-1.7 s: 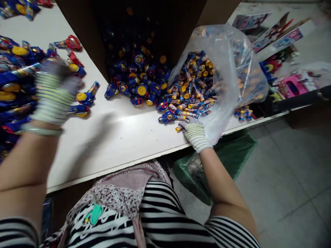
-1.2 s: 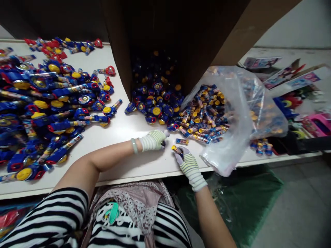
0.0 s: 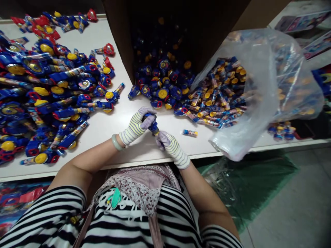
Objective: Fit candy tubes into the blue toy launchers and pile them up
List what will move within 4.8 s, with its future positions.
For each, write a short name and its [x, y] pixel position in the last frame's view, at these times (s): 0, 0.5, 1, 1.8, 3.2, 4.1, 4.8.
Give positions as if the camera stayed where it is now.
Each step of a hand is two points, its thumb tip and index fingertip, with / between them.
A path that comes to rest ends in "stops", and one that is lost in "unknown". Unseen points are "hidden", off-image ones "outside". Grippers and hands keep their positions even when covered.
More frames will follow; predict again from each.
blue toy launcher: [134, 92] [134, 92] [134, 92] [143, 117] hidden hidden hidden
candy tube: [190, 133] [190, 133] [189, 124] [156, 129] hidden hidden hidden
blue toy launcher: hidden hidden hidden hidden [157, 104] [149, 122] hidden
candy tube: hidden hidden hidden hidden [193, 116] [161, 133] hidden
right hand: [158, 132]/[154, 137] [162, 132]/[160, 129] [188, 127]/[188, 121] [156, 132]/[156, 128] [192, 118]/[195, 113] [158, 134]/[159, 132] [198, 129]/[199, 122]

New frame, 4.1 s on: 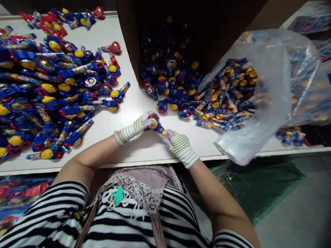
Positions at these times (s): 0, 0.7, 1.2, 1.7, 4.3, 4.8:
blue toy launcher: [185, 114] [185, 114] [188, 111] [161, 125] hidden hidden
candy tube: hidden [209, 129] [199, 130] [177, 132] hidden hidden
blue toy launcher: hidden hidden hidden hidden [153, 121] [125, 102]
candy tube: hidden hidden hidden hidden [166, 132] [145, 109]
right hand: [163, 136]/[164, 133] [204, 132]/[204, 125] [193, 131]/[195, 126] [176, 133]/[175, 126] [161, 133]/[164, 132] [164, 136]/[164, 124]

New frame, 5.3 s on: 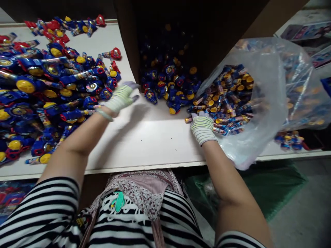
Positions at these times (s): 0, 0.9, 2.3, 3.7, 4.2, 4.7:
blue toy launcher: [150, 96] [152, 123] hidden hidden hidden hidden
candy tube: [191, 119] [168, 131] hidden hidden hidden hidden
blue toy launcher: hidden hidden hidden [155, 127] [123, 103] hidden
candy tube: hidden hidden [197, 132] [165, 141] [143, 115] hidden
left hand: [142, 94]/[140, 86] [154, 122]/[157, 117] unknown
right hand: [192, 119]/[192, 116] [165, 134]/[166, 129] [192, 134]/[193, 129] [165, 135]/[159, 139] [152, 128]/[152, 119] [199, 109]/[202, 103]

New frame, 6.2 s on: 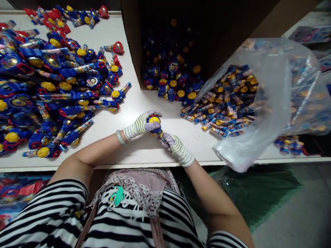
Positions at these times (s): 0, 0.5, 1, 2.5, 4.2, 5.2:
blue toy launcher: [155, 124] [137, 114] hidden hidden hidden hidden
candy tube: [164, 138] [154, 129] hidden hidden hidden hidden
candy tube: hidden hidden [165, 123] [163, 132] hidden hidden
blue toy launcher: hidden hidden hidden [170, 107] [170, 107] [154, 118]
candy tube: hidden hidden hidden hidden [189, 118] [165, 131]
left hand: [161, 123]/[161, 115] [144, 109]/[143, 103] [113, 66]/[110, 57] [158, 122]/[156, 113] [153, 93]/[153, 85] [161, 116]/[158, 113]
right hand: [164, 131]/[159, 138] [155, 133]/[153, 127] [167, 124]/[162, 120] [158, 134]/[161, 133] [191, 119]/[189, 115] [161, 131]/[162, 130]

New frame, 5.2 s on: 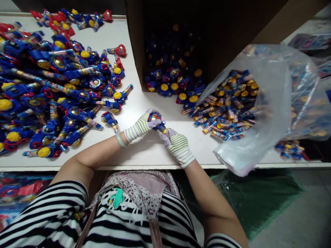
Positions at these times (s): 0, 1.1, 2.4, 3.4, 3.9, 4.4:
blue toy launcher: [156, 121] [125, 108] hidden hidden hidden hidden
candy tube: [166, 134] [137, 126] hidden hidden hidden hidden
blue toy launcher: hidden hidden [159, 115] [156, 118] [147, 113] hidden
candy tube: hidden hidden [170, 129] [163, 132] [152, 131] hidden
left hand: [162, 119]/[159, 116] [128, 108]/[127, 100] [162, 121]/[159, 107] [162, 120]/[158, 108] [155, 117]/[153, 105] [119, 82]/[116, 70]
right hand: [161, 133]/[162, 132] [152, 130]/[149, 127] [168, 129]/[167, 126] [158, 130]/[159, 132] [153, 124]/[148, 135] [191, 121]/[189, 116]

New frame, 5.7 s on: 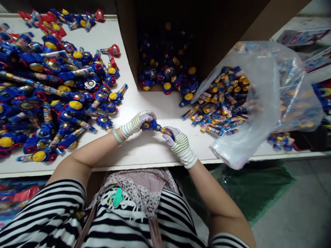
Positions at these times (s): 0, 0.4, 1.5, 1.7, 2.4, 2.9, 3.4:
blue toy launcher: hidden hidden hidden hidden [154, 115] [152, 121] [153, 127]
candy tube: hidden hidden hidden [191, 118] [176, 124] [167, 130] [164, 137]
left hand: [153, 118]/[154, 121] [155, 120]/[155, 124] [86, 91]/[84, 85] unknown
right hand: [163, 134]/[163, 128] [161, 137]/[163, 132] [169, 130]/[170, 121] [185, 124]/[183, 118] [176, 123]/[177, 122] [162, 131]/[163, 126] [161, 130]/[158, 139]

